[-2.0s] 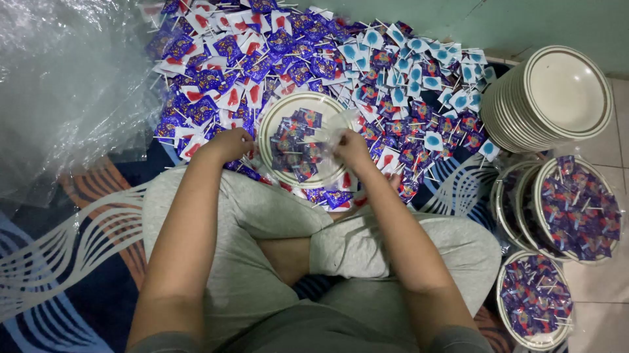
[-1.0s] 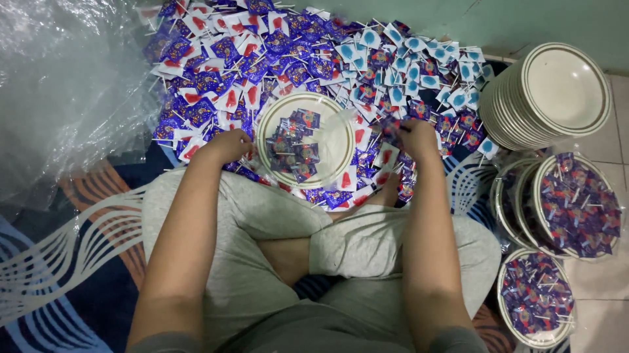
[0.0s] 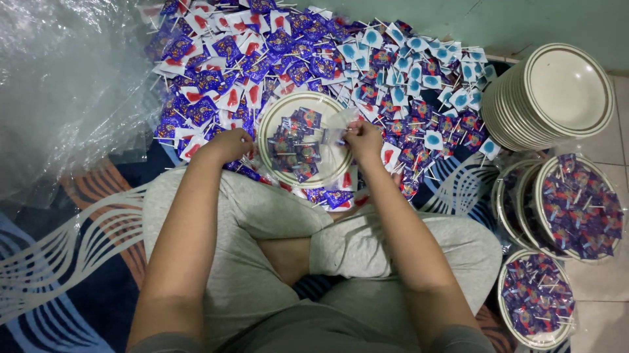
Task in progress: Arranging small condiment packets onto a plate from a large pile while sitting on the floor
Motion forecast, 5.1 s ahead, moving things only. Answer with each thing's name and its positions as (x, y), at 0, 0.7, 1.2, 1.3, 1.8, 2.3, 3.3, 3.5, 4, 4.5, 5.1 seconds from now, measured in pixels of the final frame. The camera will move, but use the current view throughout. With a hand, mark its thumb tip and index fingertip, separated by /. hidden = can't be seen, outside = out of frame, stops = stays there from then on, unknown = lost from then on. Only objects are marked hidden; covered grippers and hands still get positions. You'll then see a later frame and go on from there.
purple lollipop packet: (333, 136) (313, 125) (313, 125) (313, 125) (313, 125) (313, 125) hidden hidden hidden hidden hidden
purple lollipop packet: hidden hidden hidden hidden hidden (414, 140) (346, 141) (327, 133) hidden hidden hidden
right hand: (347, 137)/(347, 129) (325, 144)/(331, 138) (329, 152)/(325, 144) (332, 150)/(328, 143) (410, 152)/(423, 151) (408, 145)/(416, 143) (353, 135)/(351, 133) (340, 135)/(339, 133) (343, 135)/(339, 133) (436, 137)/(434, 134) (413, 153)/(419, 148)

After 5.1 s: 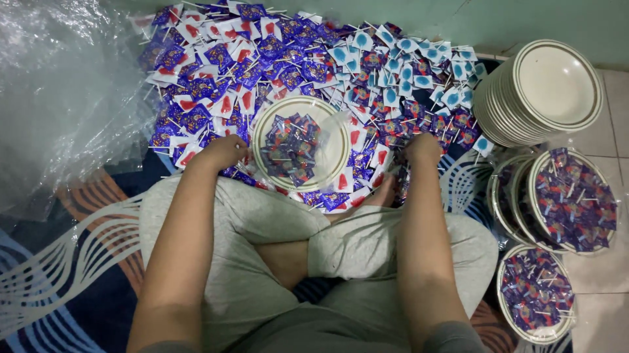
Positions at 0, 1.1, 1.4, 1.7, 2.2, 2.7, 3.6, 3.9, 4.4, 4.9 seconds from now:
purple lollipop packet: hidden (349, 140) (310, 128) hidden hidden hidden hidden hidden hidden hidden
purple lollipop packet: hidden hidden hidden hidden hidden (394, 137) (315, 149) hidden hidden hidden
right hand: (407, 151)/(413, 147) (384, 147)/(382, 146) (338, 139)/(337, 137) (346, 125)/(342, 125) (407, 130)/(408, 128) (405, 141)/(405, 142) (325, 156)/(324, 156) (363, 127)/(363, 124) (373, 133)/(380, 133) (395, 141)/(400, 142)

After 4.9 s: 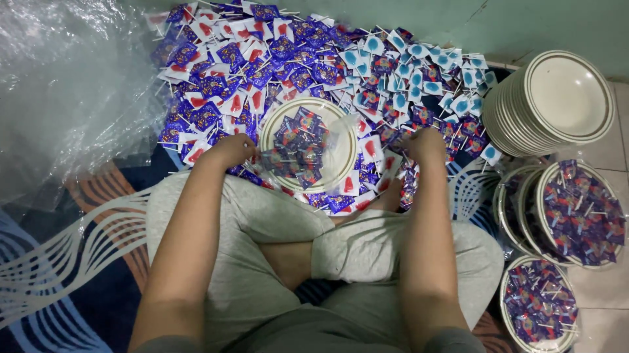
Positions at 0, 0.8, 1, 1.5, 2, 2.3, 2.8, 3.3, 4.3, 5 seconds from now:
purple lollipop packet: (401, 143) (321, 114) (321, 114) (321, 114) (321, 114) (321, 114) (321, 114) (321, 114) hidden hidden
purple lollipop packet: hidden hidden hidden (410, 132) (404, 140) (363, 149) (335, 141) hidden hidden hidden
right hand: (403, 147)/(407, 149) (349, 139)/(345, 134) (365, 133)/(361, 128) (407, 135)/(417, 125) (415, 132)/(409, 127) (367, 148)/(368, 137) (344, 138)/(346, 127) (396, 142)/(400, 139) (337, 156)/(339, 151) (385, 134)/(383, 120)

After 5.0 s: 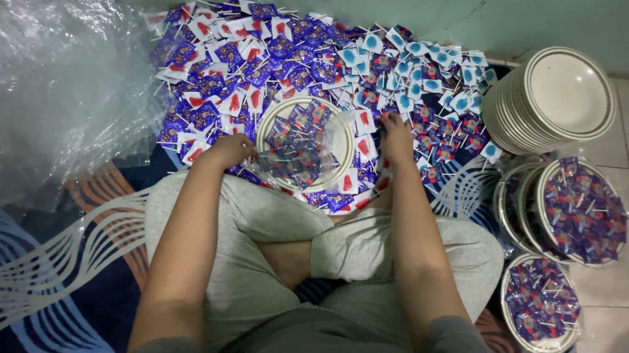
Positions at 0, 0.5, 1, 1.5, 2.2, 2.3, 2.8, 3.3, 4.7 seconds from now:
purple lollipop packet: hidden (407, 127) (344, 146) (334, 147) hidden hidden hidden hidden hidden
purple lollipop packet: hidden hidden hidden hidden (406, 149) (408, 150) (382, 148) (349, 135) hidden
right hand: (384, 133)/(382, 119) (396, 129)/(404, 125) (341, 152)/(345, 139) (338, 147)/(341, 141) (401, 160)/(418, 152) (402, 157)/(419, 154) (383, 135)/(381, 135) (353, 137)/(350, 127) (417, 148)/(418, 146)

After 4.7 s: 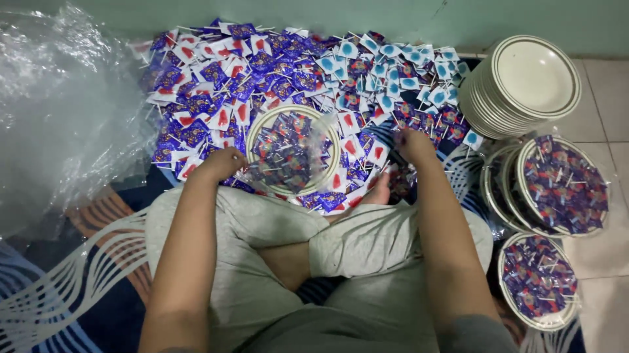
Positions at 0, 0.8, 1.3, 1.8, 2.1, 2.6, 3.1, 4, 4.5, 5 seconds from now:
purple lollipop packet: (400, 138) (328, 151) (324, 159) hidden hidden hidden hidden hidden hidden hidden
purple lollipop packet: hidden hidden hidden hidden hidden (395, 156) (375, 141) (325, 149) (314, 155) hidden
right hand: (399, 143)/(400, 141) (328, 152)/(333, 145) (325, 160)/(327, 159) (355, 146)/(358, 144) (404, 180)/(408, 168) (391, 156)/(404, 153) (370, 134)/(371, 135) (328, 150)/(330, 146) (317, 156)/(311, 154) (329, 127)/(324, 136)

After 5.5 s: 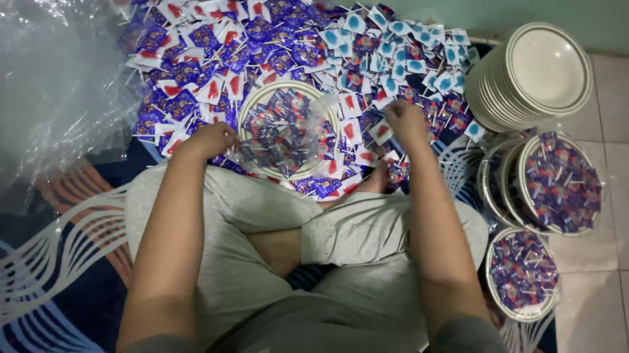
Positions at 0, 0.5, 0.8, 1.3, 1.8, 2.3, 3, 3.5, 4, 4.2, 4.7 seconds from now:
purple lollipop packet: hidden hidden (381, 132) (327, 132) (310, 135) hidden hidden hidden hidden hidden hidden
purple lollipop packet: hidden hidden hidden hidden hidden hidden hidden (336, 125) (320, 141) (317, 142) hidden
right hand: (383, 112)/(386, 108) (388, 157)/(394, 157) (381, 132)/(379, 118) (328, 122)/(324, 117) (316, 127)/(314, 120) (329, 127)/(322, 113) (399, 150)/(406, 150) (345, 119)/(345, 120) (320, 141)/(320, 137) (320, 142)/(318, 139) (418, 168)/(435, 163)

